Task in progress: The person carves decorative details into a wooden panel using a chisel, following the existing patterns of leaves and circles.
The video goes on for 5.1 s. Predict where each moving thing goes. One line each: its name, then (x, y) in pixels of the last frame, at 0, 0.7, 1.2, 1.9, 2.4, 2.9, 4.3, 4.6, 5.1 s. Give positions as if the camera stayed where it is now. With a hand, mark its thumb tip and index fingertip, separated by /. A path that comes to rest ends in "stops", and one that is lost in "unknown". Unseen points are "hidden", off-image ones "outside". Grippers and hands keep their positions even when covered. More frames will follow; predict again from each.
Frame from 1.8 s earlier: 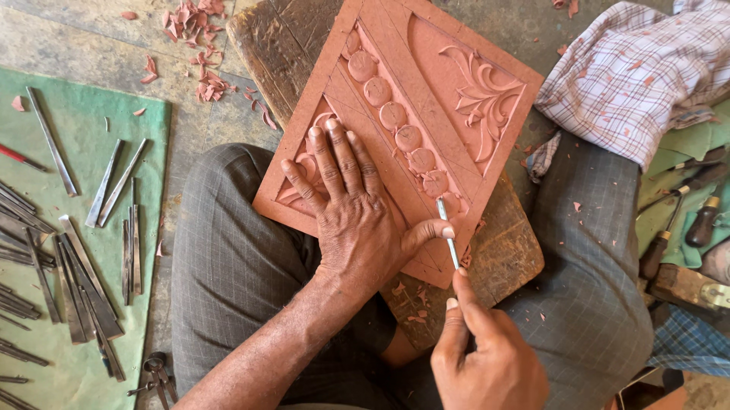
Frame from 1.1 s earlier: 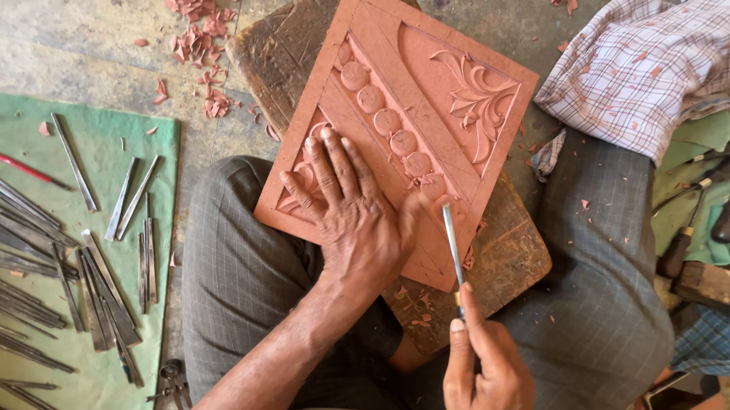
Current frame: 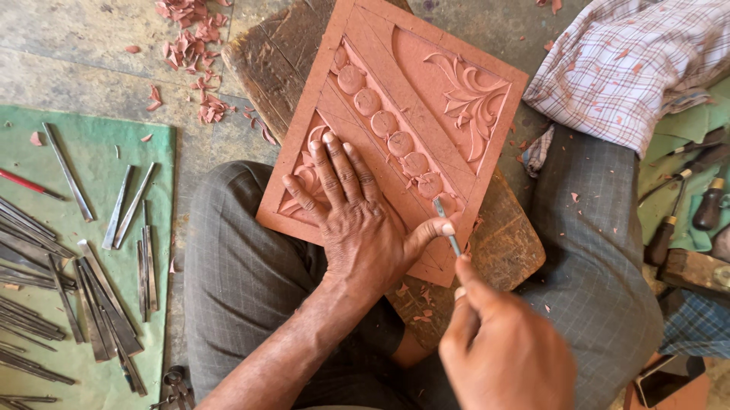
chisel with black handle and brass ferrule: (462, 262) (460, 288) (455, 279) (464, 268) (493, 246) (454, 286) (450, 284) (450, 282) (465, 277)
right hand: (460, 293)/(462, 256) (459, 309)/(467, 276) (449, 312)/(457, 280) (462, 295)/(466, 266) (513, 266)/(502, 236) (451, 309)/(460, 277) (448, 307)/(456, 275) (447, 303)/(455, 273) (464, 299)/(475, 266)

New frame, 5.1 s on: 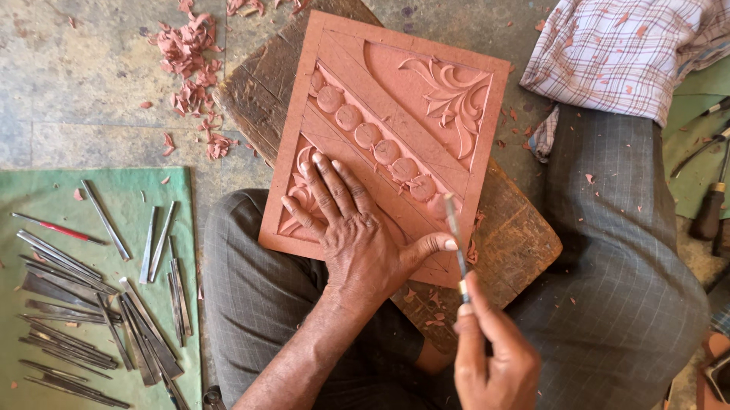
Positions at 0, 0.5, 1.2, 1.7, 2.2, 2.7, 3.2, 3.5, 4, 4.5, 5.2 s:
chisel with black handle and brass ferrule: (463, 285) (451, 292) (472, 284) (454, 289) (470, 272) (513, 213) (465, 284) (487, 269) (487, 237) (469, 292) (472, 274)
left hand: (450, 243)/(329, 168) (450, 242)/(330, 168) (433, 198)/(320, 156) (446, 240)/(323, 167) (448, 225)/(323, 167) (447, 243)/(320, 167) (450, 239)/(325, 169) (451, 229)/(318, 169) (447, 231)/(321, 169) (432, 223)/(324, 168) (441, 229)/(324, 170)
right hand: (464, 309)/(472, 272) (450, 314)/(456, 282) (473, 307)/(482, 272) (453, 314)/(456, 279) (488, 304)/(479, 276) (539, 249)/(521, 198) (468, 306)/(470, 274) (500, 292)/(491, 261) (513, 257)/(495, 220) (474, 313)/(472, 277) (478, 291)/(476, 260)

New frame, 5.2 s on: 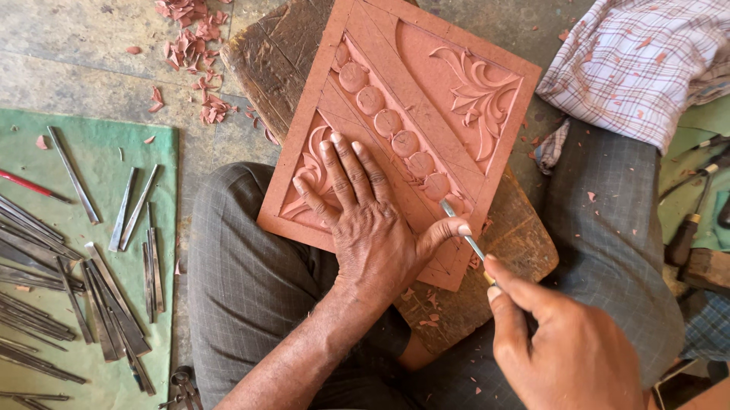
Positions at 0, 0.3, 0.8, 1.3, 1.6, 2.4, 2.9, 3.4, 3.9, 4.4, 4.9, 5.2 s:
chisel with black handle and brass ferrule: (488, 274) (542, 266) (461, 299) (457, 290) (463, 292) (460, 294) (452, 284) (450, 281) (475, 288) (453, 279) (476, 273) (547, 241)
left hand: (467, 226)/(351, 147) (459, 248)/(346, 150) (467, 246)/(347, 152) (464, 237)/(349, 154) (465, 241)/(350, 152) (460, 238)/(349, 150) (456, 231)/(348, 147) (452, 230)/(346, 148) (452, 236)/(347, 149) (452, 235)/(347, 146) (455, 233)/(344, 147) (454, 240)/(343, 147)
right hand: (494, 293)/(493, 260) (551, 298)/(554, 254) (459, 323)/(468, 289) (455, 311)/(466, 280) (459, 313)/(468, 282) (456, 324)/(468, 287) (439, 328)/(454, 282) (439, 322)/(448, 281) (476, 323)/(487, 278) (444, 322)/(455, 278) (489, 307)/(487, 273) (559, 284)/(569, 233)

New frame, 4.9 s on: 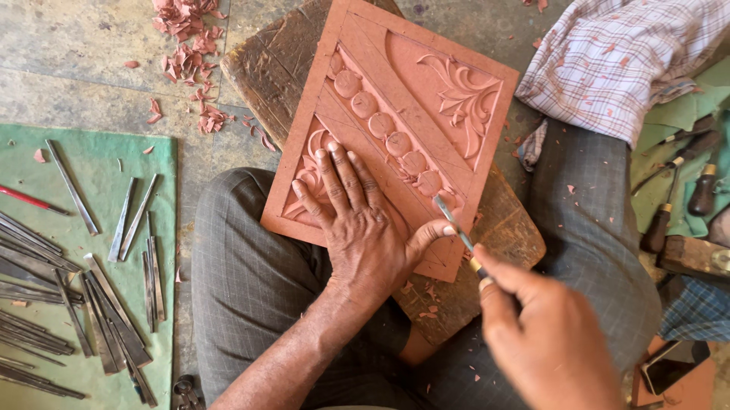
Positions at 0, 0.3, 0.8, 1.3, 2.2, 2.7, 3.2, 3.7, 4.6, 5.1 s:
chisel with black handle and brass ferrule: (476, 263) (538, 226) (472, 274) (497, 242) (433, 283) (483, 257) (504, 249) (499, 248) (450, 275) (444, 272)
left hand: (453, 226)/(344, 153) (453, 233)/(344, 153) (453, 226)/(343, 154) (451, 220)/(343, 152) (440, 227)/(331, 150) (433, 220)/(327, 148) (438, 211)/(364, 115) (376, 244)/(367, 235) (436, 257)/(405, 218) (444, 231)/(332, 159)
right hand: (490, 293)/(485, 263) (552, 265)/(557, 218) (481, 296)/(478, 260) (518, 268)/(504, 234) (439, 307)/(439, 272) (485, 292)/(499, 249) (506, 273)/(514, 236) (495, 269)/(509, 233) (447, 296)/(454, 271) (439, 298)/(448, 268)

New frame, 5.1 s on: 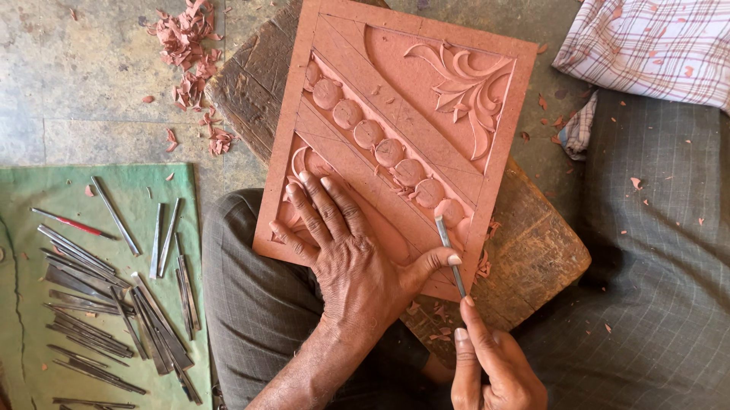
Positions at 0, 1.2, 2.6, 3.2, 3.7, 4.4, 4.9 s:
chisel with black handle and brass ferrule: (465, 303) (462, 303) (575, 368) (592, 378) hidden hidden outside
left hand: (453, 260)/(319, 185) (453, 258)/(317, 185) (492, 339)/(461, 237) (470, 300)/(426, 216) (447, 367)/(399, 388) outside outside
right hand: (460, 332)/(468, 299) (452, 331)/(463, 293) (565, 387)/(589, 356) (588, 402)/(609, 379) unknown

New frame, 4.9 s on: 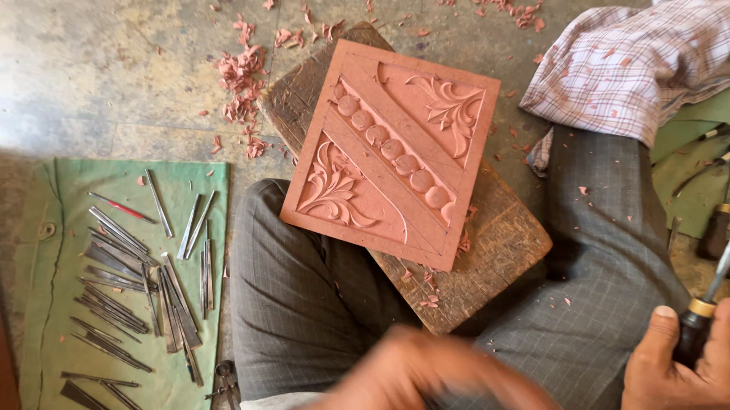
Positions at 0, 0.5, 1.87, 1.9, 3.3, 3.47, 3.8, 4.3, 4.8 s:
chisel with black handle and brass ferrule: (701, 307) (609, 254) (396, 156) (391, 149) hidden hidden hidden hidden hidden
left hand: (465, 386)/(458, 337) (334, 249)/(266, 194) (407, 195)/(402, 191) (409, 188)/(405, 183) (400, 197)/(402, 185) (412, 197)/(406, 186) (413, 212)/(410, 206) (395, 192)/(398, 192) (399, 209)/(393, 199)
right hand: (661, 326)/(709, 317) (591, 258)/(594, 254) (431, 87)/(405, 32) (416, 77)/(389, 16) (225, 140)/(295, 149) (242, 149)/(311, 154) (310, 172)/(373, 167) (240, 147)/(314, 142) (168, 153)/(258, 157)

